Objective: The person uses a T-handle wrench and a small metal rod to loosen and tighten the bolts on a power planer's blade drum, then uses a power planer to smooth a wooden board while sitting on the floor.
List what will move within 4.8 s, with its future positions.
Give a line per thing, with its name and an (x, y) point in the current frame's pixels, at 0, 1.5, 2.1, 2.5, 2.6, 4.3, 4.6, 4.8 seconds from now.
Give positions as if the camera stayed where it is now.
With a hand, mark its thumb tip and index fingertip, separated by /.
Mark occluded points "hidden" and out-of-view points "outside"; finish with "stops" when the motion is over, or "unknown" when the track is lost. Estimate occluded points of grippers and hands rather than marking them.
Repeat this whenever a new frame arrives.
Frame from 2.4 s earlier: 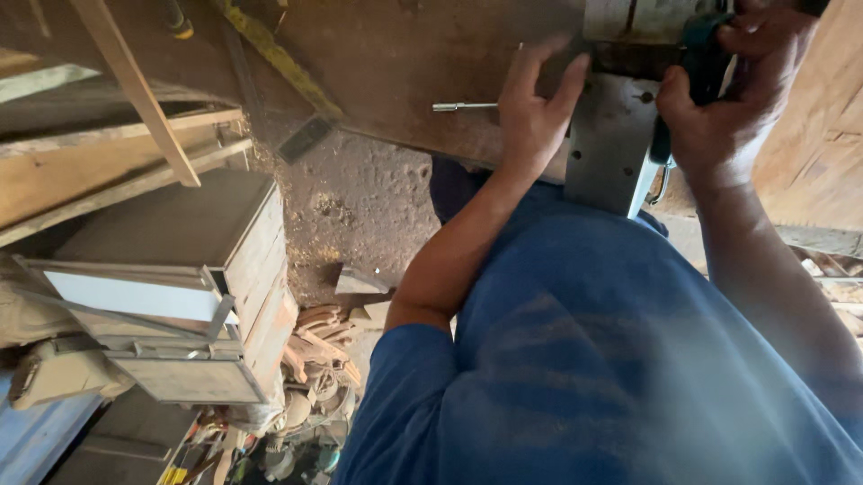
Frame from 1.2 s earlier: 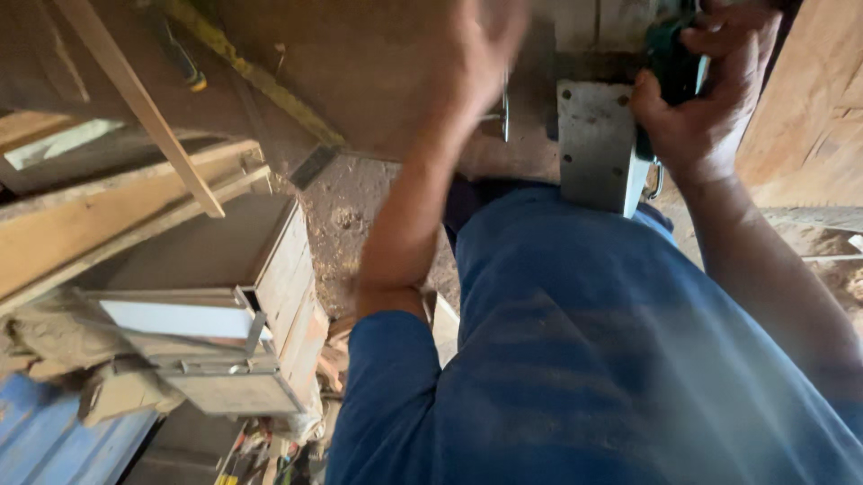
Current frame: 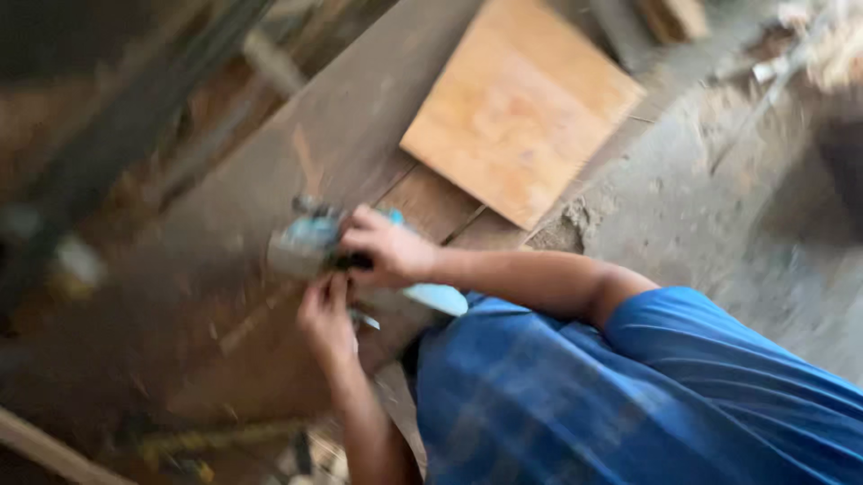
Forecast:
teal power planer: (353, 259) (356, 211) (328, 198) (322, 202) (320, 201) (351, 187) (356, 189) (335, 202)
left hand: (342, 276)/(340, 274) (329, 196)/(320, 199) (305, 200)/(290, 192) (293, 208)/(288, 221) (290, 214)/(282, 219) (315, 213)/(324, 198) (344, 191)/(337, 182) (334, 195)/(322, 186)
right hand: (350, 277)/(340, 254) (344, 201)/(330, 170) (307, 192)/(298, 171) (297, 201)/(296, 181) (293, 205)/(291, 186) (340, 197)/(330, 173) (330, 181)/(323, 155) (318, 187)/(301, 166)

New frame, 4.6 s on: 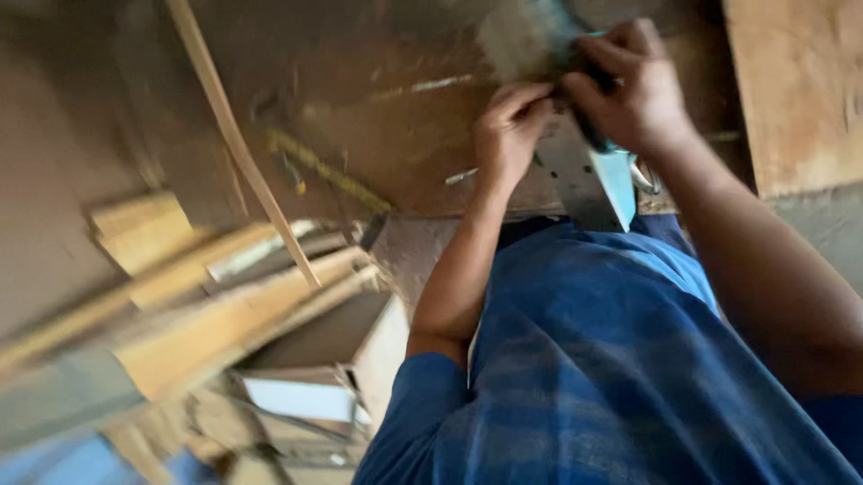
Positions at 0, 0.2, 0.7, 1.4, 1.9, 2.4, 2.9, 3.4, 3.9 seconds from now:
teal power planer: (573, 101) (540, 109) (529, 111) (521, 118) (515, 117) (522, 120) (511, 71) (522, 95) (520, 81)
left hand: (540, 98)/(538, 82) (528, 99)/(517, 82) (521, 101)/(508, 88) (509, 96)/(503, 84) (509, 104)/(488, 87) (510, 111)/(494, 96) (486, 94)/(468, 80) (492, 102)/(482, 106) (497, 99)/(483, 96)
right hand: (562, 79)/(572, 37) (546, 82)/(543, 43) (557, 82)/(549, 58) (549, 93)/(532, 58) (541, 96)/(524, 58) (537, 107)/(526, 72) (502, 92)/(505, 38) (508, 114)/(516, 72) (492, 107)/(503, 59)

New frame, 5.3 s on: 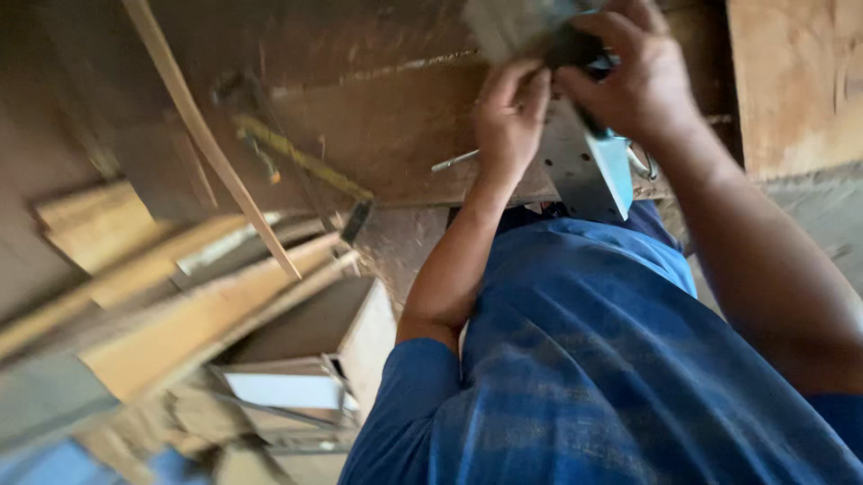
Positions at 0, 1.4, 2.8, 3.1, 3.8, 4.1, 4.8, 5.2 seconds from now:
teal power planer: (566, 88) (507, 93) (506, 97) (502, 97) (499, 98) (503, 90) (495, 92) (496, 86)
left hand: (542, 74)/(534, 64) (470, 103)/(452, 96) (472, 98)/(456, 93) (473, 100)/(454, 95) (469, 101)/(450, 98) (473, 96)/(456, 90) (462, 94)/(445, 90) (469, 84)/(452, 83)
right hand: (568, 68)/(582, 18) (553, 45)/(533, 47) (538, 56)/(517, 55) (540, 55)/(518, 56) (539, 53)/(513, 60) (540, 48)/(522, 55) (535, 49)/(509, 46) (527, 47)/(505, 51)

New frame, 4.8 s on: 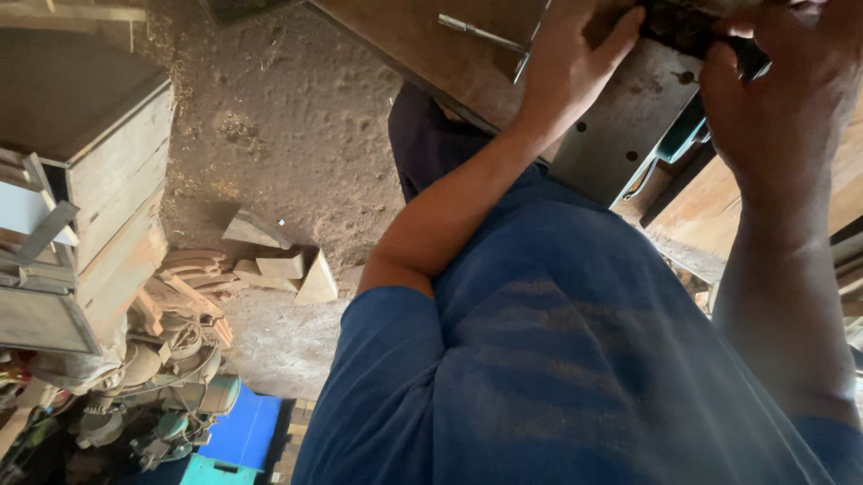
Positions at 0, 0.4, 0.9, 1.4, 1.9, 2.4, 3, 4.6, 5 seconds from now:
teal power planer: (661, 65) (664, 58) (661, 61) (672, 74) (666, 85) (663, 96) (668, 98) (672, 108) (685, 101)
metal T-handle wrench: (496, 38) (496, 38) (496, 38) (496, 38) hidden hidden hidden (540, 56) (638, 49)
left hand: (633, 21)/outside (639, 18)/outside (630, 23)/(627, 4) (618, 34)/(617, 12) (622, 43)/(606, 49) (617, 49)/(609, 68) (619, 46)/(607, 70) (526, 57)/(538, 33) (640, 80)/(646, 38)
right hand: (742, 82)/(745, 53) (741, 72)/(738, 51) (751, 60)/(749, 41) (790, 78)/(794, 61) (778, 80)/(766, 75) (766, 57)/(748, 62) (774, 63)/(753, 68) (773, 108)/(757, 105) (773, 113)/(766, 106)

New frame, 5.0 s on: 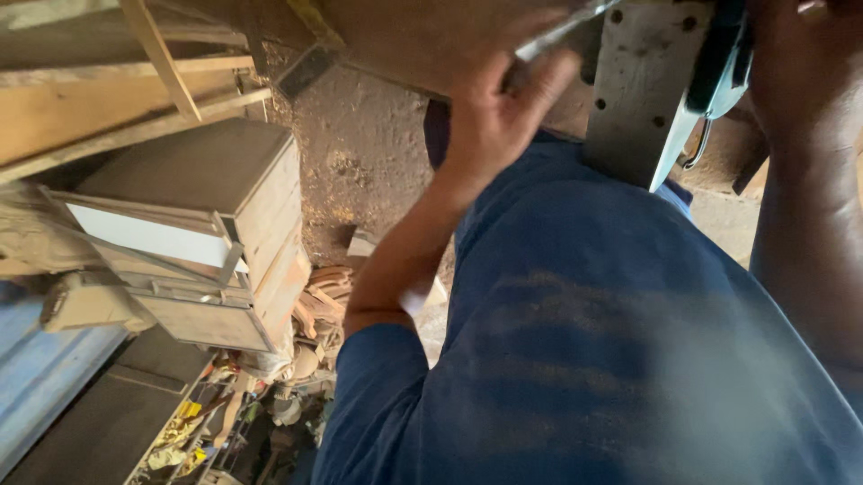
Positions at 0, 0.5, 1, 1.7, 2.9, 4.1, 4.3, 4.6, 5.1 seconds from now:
teal power planer: (663, 47) (669, 49) (698, 30) (668, 52) (697, 26) (658, 25) stops
metal T-handle wrench: (560, 30) (612, 18) (626, 41) (606, 26) (611, 66) (528, 48) (532, 42) (542, 45) (542, 44)
left hand: (560, 61)/(556, 21) (637, 29)/(622, 65) (653, 30)/(643, 64) (598, 3)/outside (600, 125)/(576, 134) (540, 21)/(547, 66) (548, 14)/(560, 55) (549, 16)/(572, 55) (552, 12)/(574, 56)
right hand: (771, 27)/(763, 21) (758, 45)/(760, 29) (754, 9)/outside (665, 13)/(662, 12) outside (729, 49)/outside (724, 44)/outside (735, 42)/outside (736, 40)/outside

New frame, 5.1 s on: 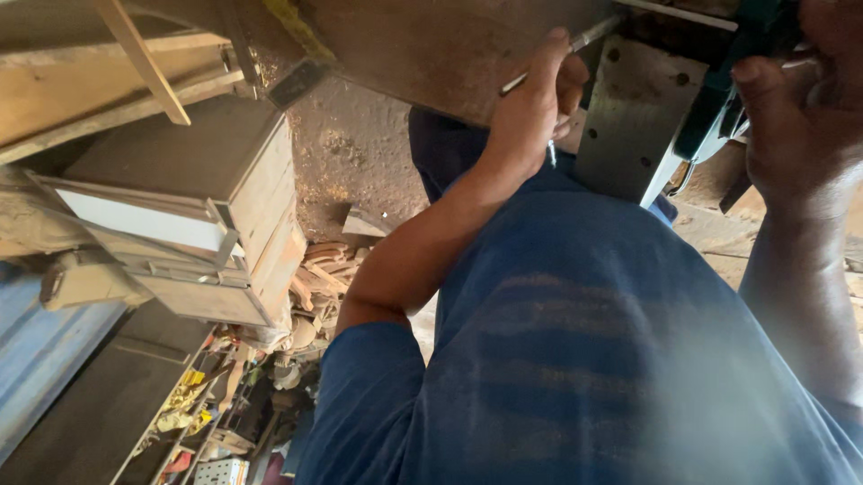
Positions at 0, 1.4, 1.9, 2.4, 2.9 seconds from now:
teal power planer: (663, 65) (628, 81) (628, 81) (642, 78) (669, 72)
metal T-handle wrench: (546, 65) (533, 74) (525, 80) (539, 58) (559, 78)
left hand: (558, 38)/(578, 82) (525, 53)/(534, 16) (454, 41)/(481, 69) (549, 65)/(553, 57) (547, 86)/(566, 72)
right hand: (745, 85)/(786, 20) (612, 67)/(608, 33) (575, 52)/(563, 57) (634, 85)/(628, 65) (736, 98)/(783, 51)

